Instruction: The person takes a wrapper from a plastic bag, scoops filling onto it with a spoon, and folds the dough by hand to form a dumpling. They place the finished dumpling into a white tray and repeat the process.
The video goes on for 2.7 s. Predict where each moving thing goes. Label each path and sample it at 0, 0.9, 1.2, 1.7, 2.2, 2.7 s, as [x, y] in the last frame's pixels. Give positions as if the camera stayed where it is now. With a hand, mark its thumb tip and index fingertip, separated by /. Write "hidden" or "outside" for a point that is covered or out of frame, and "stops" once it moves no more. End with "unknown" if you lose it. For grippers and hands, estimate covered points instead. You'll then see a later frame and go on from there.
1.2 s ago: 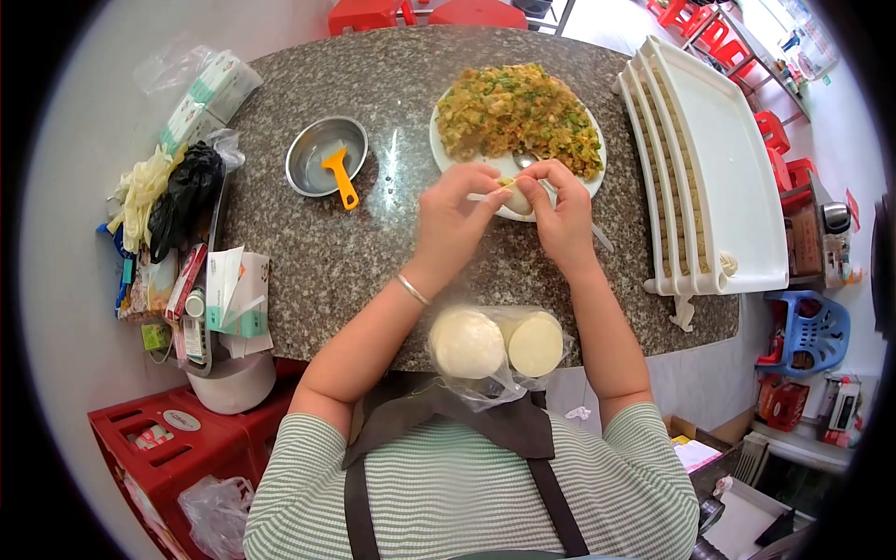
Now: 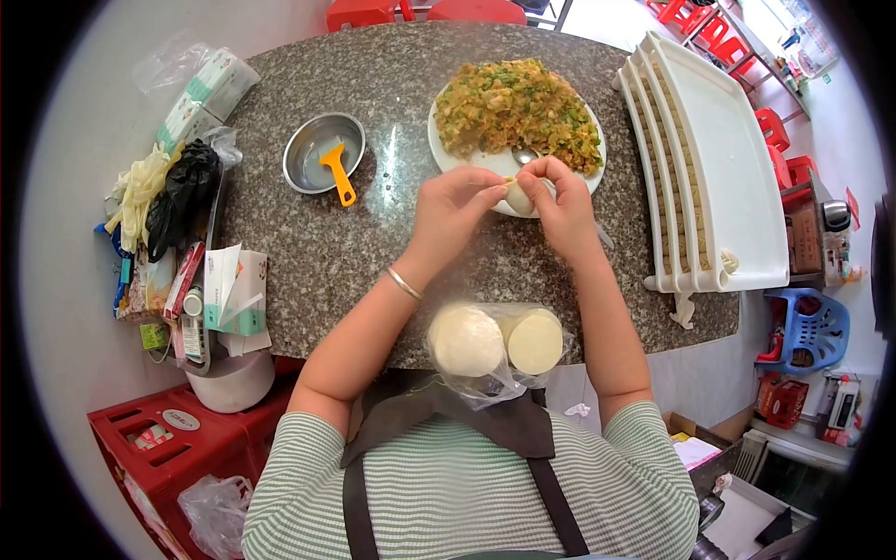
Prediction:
pleated white dumpling: [518, 196] [515, 201] [509, 197] [503, 198] [514, 197] [548, 228]
left hand: [500, 192]/[500, 188] [501, 196]/[503, 187] [504, 192]/[502, 185] [496, 186]/[495, 176] [493, 182]/[517, 183] [521, 218]/[539, 196]
right hand: [524, 176]/[525, 177] [516, 184]/[519, 182] [517, 181]/[518, 179] [510, 183]/[516, 182] [536, 173]/[527, 161] [546, 257]/[551, 213]

